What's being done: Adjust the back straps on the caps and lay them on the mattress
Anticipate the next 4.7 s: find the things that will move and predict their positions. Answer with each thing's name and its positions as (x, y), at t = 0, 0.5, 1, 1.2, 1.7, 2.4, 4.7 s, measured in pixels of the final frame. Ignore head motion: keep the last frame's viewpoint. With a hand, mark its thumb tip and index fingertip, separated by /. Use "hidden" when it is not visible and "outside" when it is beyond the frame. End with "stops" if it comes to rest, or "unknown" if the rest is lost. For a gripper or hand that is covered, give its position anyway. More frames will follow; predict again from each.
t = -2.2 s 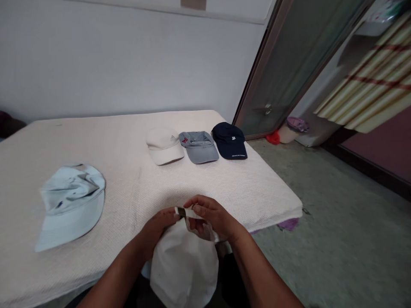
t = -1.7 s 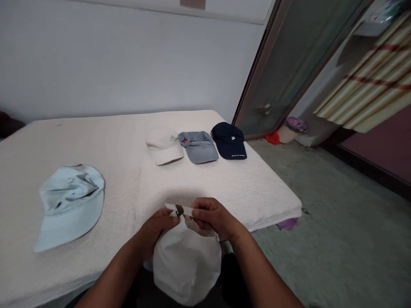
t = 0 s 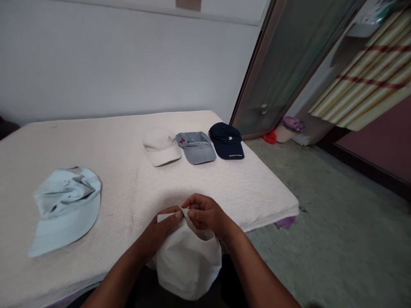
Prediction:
white cap with CK logo: (188, 258) (190, 257) (190, 255) (175, 238) (181, 207) (239, 185) (239, 185)
pale blue polo cap: (66, 207) (66, 207) (66, 207) (66, 207) (66, 207) (66, 207) (120, 242)
left hand: (182, 211)/(186, 219) (182, 211)/(184, 221) (182, 210)/(183, 219) (160, 196)/(162, 199) (145, 185)/(150, 171) (171, 194)/(173, 190) (110, 218)/(116, 207)
right hand: (188, 214)/(185, 208) (189, 212)/(187, 206) (190, 209)/(188, 205) (197, 203)/(193, 204) (224, 207)/(221, 199) (277, 189)/(275, 182) (165, 197)/(159, 189)

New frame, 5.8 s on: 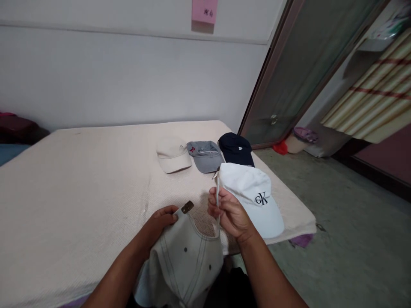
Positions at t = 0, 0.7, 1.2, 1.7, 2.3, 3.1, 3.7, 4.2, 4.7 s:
pale blue polo cap: (184, 258) (173, 267) (174, 262) (175, 260) stops
right hand: (215, 206)/(211, 194) (189, 210)/(190, 209) (191, 208)/(197, 209) (192, 210)/(197, 211) (191, 215)/(192, 217) (188, 215)/(193, 220) (190, 215)/(192, 218) stops

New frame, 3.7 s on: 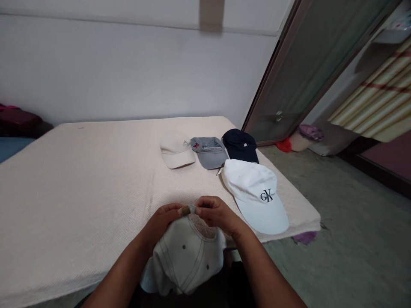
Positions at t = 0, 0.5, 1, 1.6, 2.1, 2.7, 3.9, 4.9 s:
left hand: (185, 210)/(188, 211) (185, 209)/(188, 210) (186, 209)/(188, 212) (189, 211)/(190, 214) (191, 211)/(188, 217) (190, 212)/(188, 217) (192, 217)/(189, 223) (192, 215)/(188, 222)

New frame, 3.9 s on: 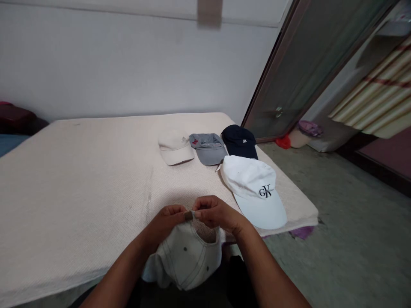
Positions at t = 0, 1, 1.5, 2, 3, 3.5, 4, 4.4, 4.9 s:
pale blue polo cap: (184, 253) (186, 254) (187, 255) (187, 252) (188, 255) (186, 248) (179, 212) (190, 196) (189, 197)
left hand: (191, 213)/(187, 219) (191, 212)/(186, 218) (193, 215)/(201, 217) (186, 210)/(189, 215) (180, 199)/(194, 213) (180, 203)/(179, 207) (146, 179)/(155, 176) (174, 181)/(177, 175) (179, 185)/(178, 182)
right hand: (196, 214)/(196, 214) (195, 212)/(195, 212) (195, 214)/(186, 210) (199, 213)/(195, 209) (192, 215)/(189, 211) (194, 209)/(192, 207) (203, 186)/(201, 182) (207, 169)/(205, 165) (212, 184)/(208, 179)

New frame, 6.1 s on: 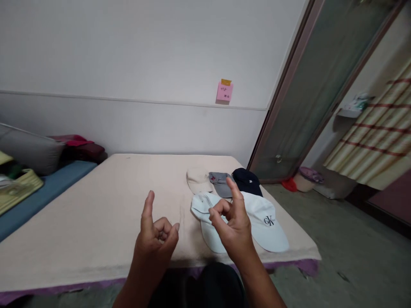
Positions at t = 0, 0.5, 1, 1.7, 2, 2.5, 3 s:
pale blue polo cap: (207, 216) (207, 216) (207, 216) (207, 216) (214, 220) (212, 228) (184, 232)
left hand: (180, 226)/(150, 195) (168, 240)/(162, 249) (202, 279)/(197, 293) (217, 266)/(215, 276) (217, 271)/(214, 283) (199, 247)/(211, 247) (182, 231)/(182, 224)
right hand: (214, 209)/(229, 179) (207, 223)/(205, 216) (236, 257)/(237, 267) (239, 243)/(239, 245) (239, 243)/(243, 245) (244, 264)/(247, 266) (212, 278)/(207, 285)

